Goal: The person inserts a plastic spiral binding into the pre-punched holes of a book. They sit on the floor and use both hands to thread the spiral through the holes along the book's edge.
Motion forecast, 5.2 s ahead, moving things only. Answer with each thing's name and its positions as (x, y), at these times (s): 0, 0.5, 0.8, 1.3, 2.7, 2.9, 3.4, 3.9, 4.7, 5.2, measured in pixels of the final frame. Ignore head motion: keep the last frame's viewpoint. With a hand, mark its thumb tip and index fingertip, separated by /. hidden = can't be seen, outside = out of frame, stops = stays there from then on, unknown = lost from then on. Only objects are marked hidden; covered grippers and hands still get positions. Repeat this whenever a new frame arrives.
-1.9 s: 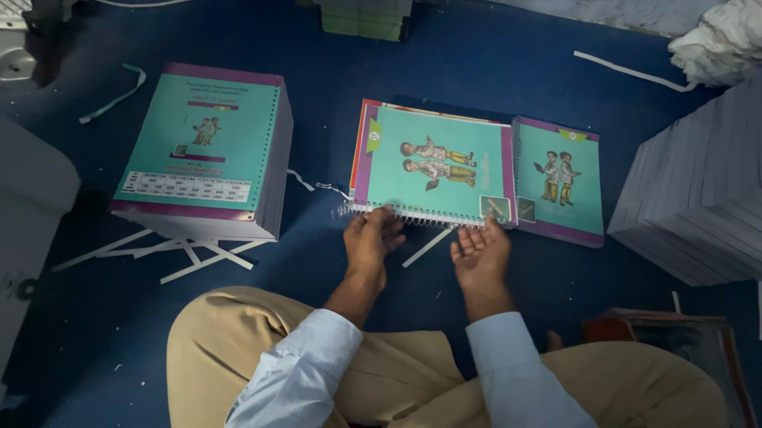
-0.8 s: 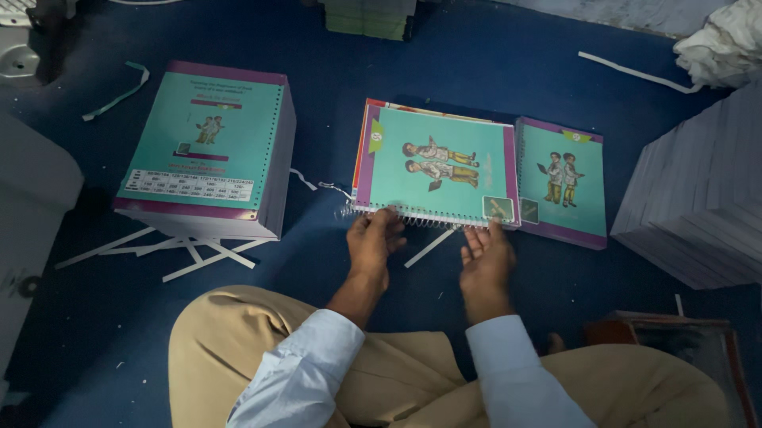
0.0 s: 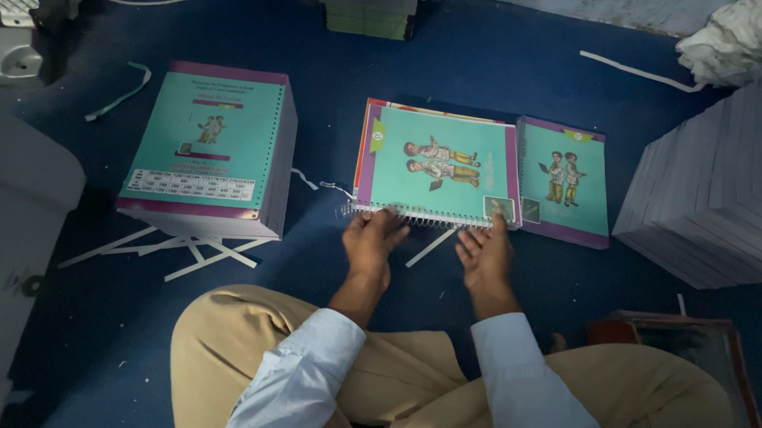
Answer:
left hand: (383, 210)/(387, 210) (379, 199)/(385, 208) (374, 208)/(380, 206) (383, 199)/(372, 213) (383, 201)/(373, 215) (379, 202)/(381, 210) (378, 199)/(374, 215) (402, 210)/(393, 215) (380, 198)/(380, 212) (379, 196)/(378, 212)
right hand: (499, 212)/(485, 227) (495, 213)/(477, 222) (498, 214)/(484, 220) (474, 212)/(461, 211) (452, 216)/(447, 213) (455, 211)/(444, 215) (478, 220)/(468, 216) (478, 216)/(466, 224) (501, 223)/(486, 216) (498, 224)/(493, 224)

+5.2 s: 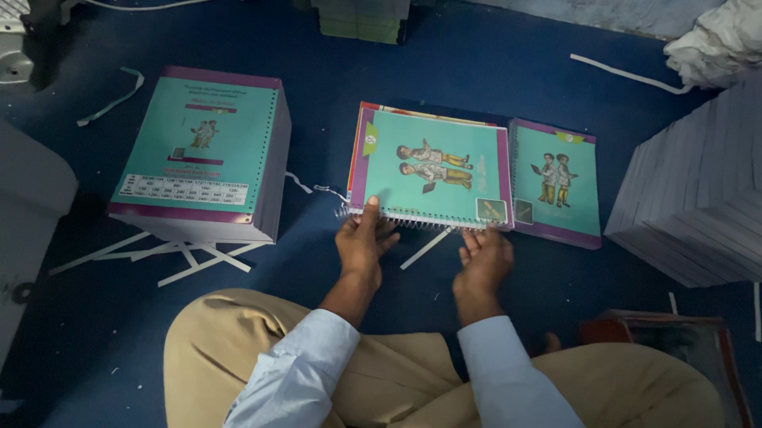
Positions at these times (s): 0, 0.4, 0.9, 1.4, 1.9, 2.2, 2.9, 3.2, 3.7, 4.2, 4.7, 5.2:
left hand: (374, 199)/(374, 215) (373, 199)/(376, 213) (372, 200)/(377, 213) (375, 203)/(375, 210) (381, 206)/(375, 216) (375, 203)/(377, 211) (384, 203)/(376, 214) (371, 205)/(375, 211) (372, 201)/(369, 213) (385, 211)/(386, 208) stops
right hand: (493, 225)/(488, 226) (499, 220)/(481, 217) (496, 217)/(475, 226) (496, 214)/(478, 224) (497, 208)/(480, 215) (489, 216)/(475, 218) (452, 217)/(448, 212) (457, 209)/(448, 222) (453, 224)/(451, 216) (453, 209)/(447, 220) (440, 216)/(435, 216) (444, 218)/(438, 214)

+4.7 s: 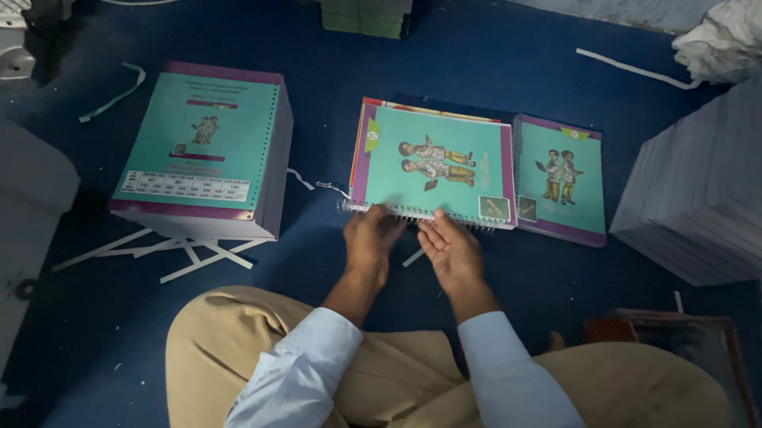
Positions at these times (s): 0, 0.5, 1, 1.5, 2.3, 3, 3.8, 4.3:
left hand: (381, 204)/(385, 201) (384, 206)/(386, 208) (375, 204)/(382, 203) (370, 201)/(379, 201) (360, 197)/(368, 205) (375, 200)/(376, 205) stops
right hand: (442, 214)/(437, 213) (446, 215)/(441, 211) (452, 204)/(440, 222) (454, 213)/(446, 215) (465, 210)/(462, 215) (478, 208)/(471, 215) (504, 215)/(490, 220) (505, 216)/(487, 227)

